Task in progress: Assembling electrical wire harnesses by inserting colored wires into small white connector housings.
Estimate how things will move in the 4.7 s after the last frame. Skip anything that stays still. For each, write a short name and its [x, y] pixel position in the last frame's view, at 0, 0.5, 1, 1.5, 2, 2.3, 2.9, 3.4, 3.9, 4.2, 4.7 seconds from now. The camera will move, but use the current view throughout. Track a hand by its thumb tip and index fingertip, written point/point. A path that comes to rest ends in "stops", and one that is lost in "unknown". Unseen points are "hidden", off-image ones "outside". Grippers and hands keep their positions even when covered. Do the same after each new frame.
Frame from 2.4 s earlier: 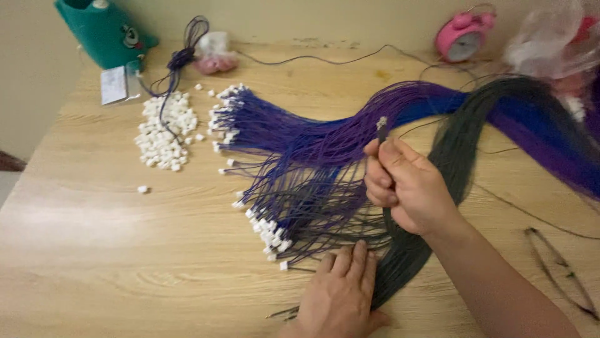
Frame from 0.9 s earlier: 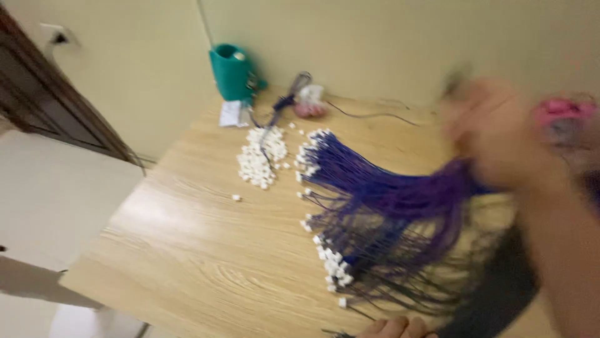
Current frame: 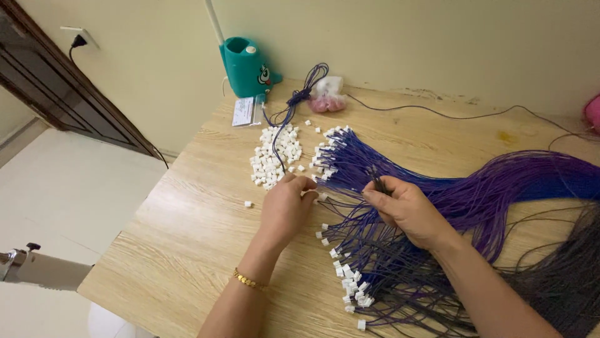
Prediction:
small bunch of dark gray wires: [379, 184] [368, 195] [367, 198] [366, 200] [362, 198] [359, 198] [359, 184] [353, 207] [352, 202] [349, 202] [355, 201]
white connector with blue and purple wires: [322, 197] [322, 197] [322, 197] [322, 197] [322, 197] [322, 197] [322, 197] [330, 201] [338, 205] [342, 208] [342, 207]
left hand: [314, 195]/[312, 188] [322, 201]/[321, 199] [329, 195]/[335, 195] [331, 195]/[338, 195] [334, 196]/[339, 194] [337, 197]/[341, 195] [335, 246]/[337, 242] [325, 199]/[323, 187] [330, 205]/[331, 199] [338, 207]/[339, 207] [340, 207]/[342, 211]
right hand: [368, 194]/[367, 196] [357, 205]/[356, 207] [354, 206]/[356, 204] [354, 206]/[359, 206] [355, 205]/[363, 206] [352, 206]/[361, 208] [360, 191]/[360, 190] [348, 213]/[352, 211] stops

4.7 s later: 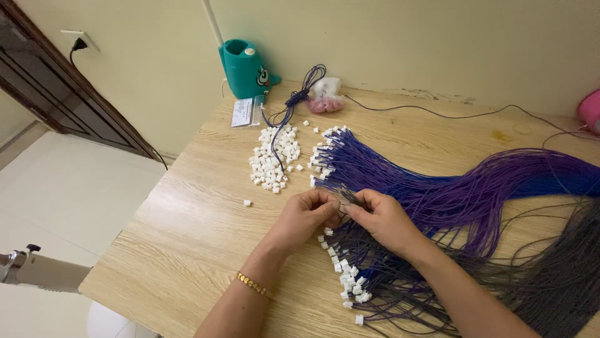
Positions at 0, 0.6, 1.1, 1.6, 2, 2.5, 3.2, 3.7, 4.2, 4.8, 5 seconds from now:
small bunch of dark gray wires: [352, 197] [345, 206] [352, 202] [353, 203] [354, 204] [349, 196] [360, 192] [354, 197] [365, 198] stops
white connector with blue and purple wires: [312, 184] [312, 184] [312, 184] [312, 184] [312, 184] [312, 184] hidden hidden [327, 198] [333, 201] [334, 201]
left hand: [336, 203]/[338, 207] [328, 193]/[333, 192] [328, 194]/[330, 190] [328, 193]/[330, 190] [331, 195]/[331, 192] [330, 209]/[331, 204] [318, 188]/[315, 183] [326, 198]/[327, 192] [325, 199]/[331, 191] [324, 199]/[330, 195] [326, 200]/[331, 196]
right hand: [348, 209]/[347, 208] [340, 216]/[341, 216] [344, 210]/[351, 209] [344, 210]/[352, 210] [345, 209]/[354, 209] [344, 205]/[350, 205] [353, 200]/[354, 197] [351, 206]/[352, 205] stops

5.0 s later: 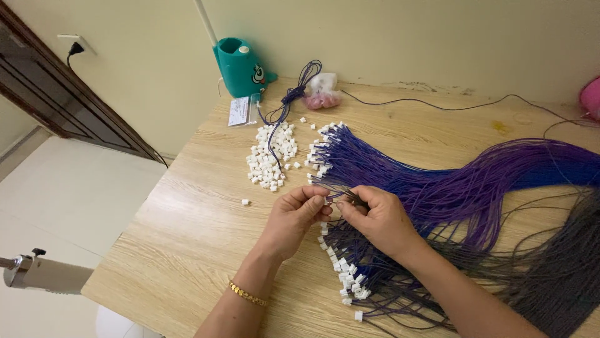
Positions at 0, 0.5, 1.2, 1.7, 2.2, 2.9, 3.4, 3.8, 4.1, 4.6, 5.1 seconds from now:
small bunch of dark gray wires: [356, 198] [351, 202] [367, 175] [352, 192] [357, 197] [352, 202] stops
white connector with blue and purple wires: [310, 180] [310, 180] [310, 180] hidden hidden [324, 198] [328, 201] stops
left hand: [319, 198]/[325, 194] [322, 199]/[328, 196] [339, 230]/[341, 226] [310, 188]/[307, 180] [314, 198]/[318, 195] [314, 195]/[322, 192] [318, 198]/[326, 196] stops
right hand: [342, 205]/[345, 205] [339, 207]/[346, 203] [357, 182]/[357, 181] [346, 198]/[346, 196] [345, 204]/[344, 200] [339, 206]/[341, 204] [339, 207]/[345, 206] stops

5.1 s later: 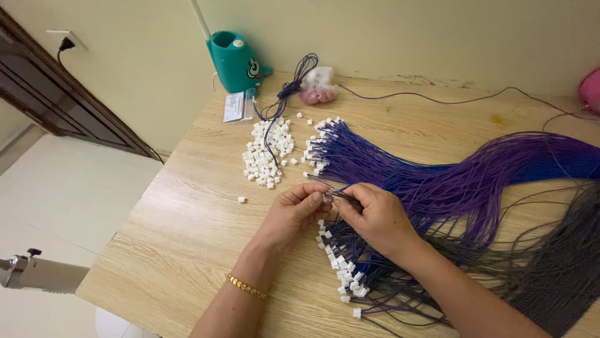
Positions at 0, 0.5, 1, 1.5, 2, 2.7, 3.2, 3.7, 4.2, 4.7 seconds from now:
small bunch of dark gray wires: [349, 198] [349, 196] [348, 196] [346, 194] [349, 174] [352, 189] [350, 193] [356, 192] stops
white connector with blue and purple wires: [306, 174] [306, 174] [306, 174] [306, 174] [306, 174] [318, 186] [328, 196] stops
left hand: [317, 194]/[324, 190] [321, 195]/[327, 190] [323, 196]/[329, 191] [325, 195]/[330, 191] [334, 230]/[339, 225] [310, 189]/[313, 185] [322, 196]/[328, 192] [322, 193]/[327, 189] stops
right hand: [339, 203]/[343, 201] [340, 200]/[349, 202] [338, 199]/[345, 200] [337, 198]/[344, 201] [353, 180]/[355, 179] [344, 198]/[344, 195] [340, 202]/[341, 202] [341, 201]/[344, 200] [341, 203]/[347, 203] [342, 207]/[347, 205]

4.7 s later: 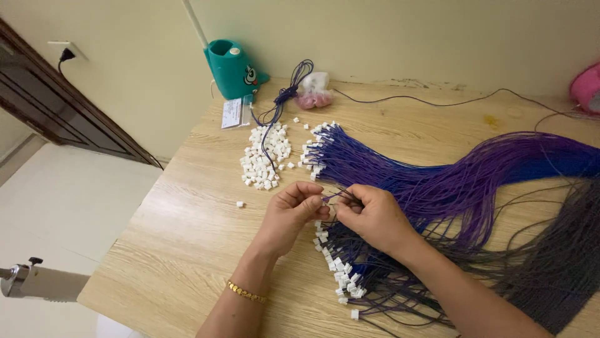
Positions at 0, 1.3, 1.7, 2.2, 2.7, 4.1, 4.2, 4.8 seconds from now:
small bunch of dark gray wires: [352, 197] [347, 191] [339, 189] [340, 191] [351, 191] [351, 197] stops
white connector with blue and purple wires: [313, 177] [313, 177] [313, 177] [312, 178] [324, 202] stops
left hand: [316, 197]/[319, 192] [320, 203]/[321, 194] [336, 246]/[338, 234] [314, 183]/[310, 172] [324, 204]/[321, 197] [319, 198]/[322, 191] stops
right hand: [338, 209]/[343, 208] [339, 197]/[343, 204] [341, 188]/[343, 187] [340, 198]/[341, 200] [342, 197]/[344, 195] [341, 201]/[346, 202] stops

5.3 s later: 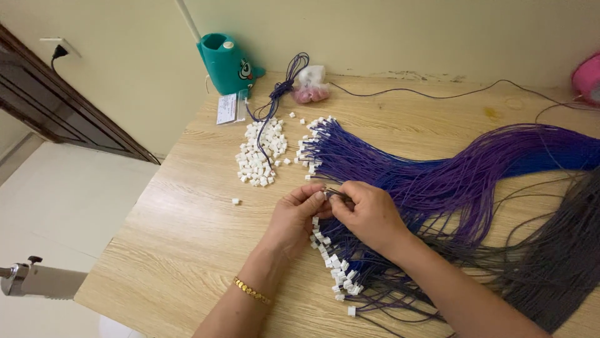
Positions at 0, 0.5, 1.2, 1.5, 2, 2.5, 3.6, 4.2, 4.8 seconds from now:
small bunch of dark gray wires: [341, 195] [349, 166] [339, 185] [339, 186] [342, 188] [339, 190] [344, 192] [345, 190] [349, 189]
white connector with blue and purple wires: [325, 194] [321, 202] [312, 215] stops
white connector with blue and purple wires: [307, 177] [307, 177] hidden hidden hidden [322, 192] stops
left hand: [320, 195]/[324, 190] [332, 231]/[335, 225] [309, 177]/[304, 174] [312, 180]/[305, 177] [310, 193]/[307, 175] [319, 195]/[320, 189] [315, 193]/[317, 182] stops
right hand: [333, 201]/[341, 200] [347, 175]/[344, 176] [339, 192]/[340, 192] [340, 192]/[340, 193] [338, 194]/[342, 195] [337, 197]/[340, 197] [336, 200]/[341, 198] [337, 201]/[344, 200] [335, 196]/[340, 200]

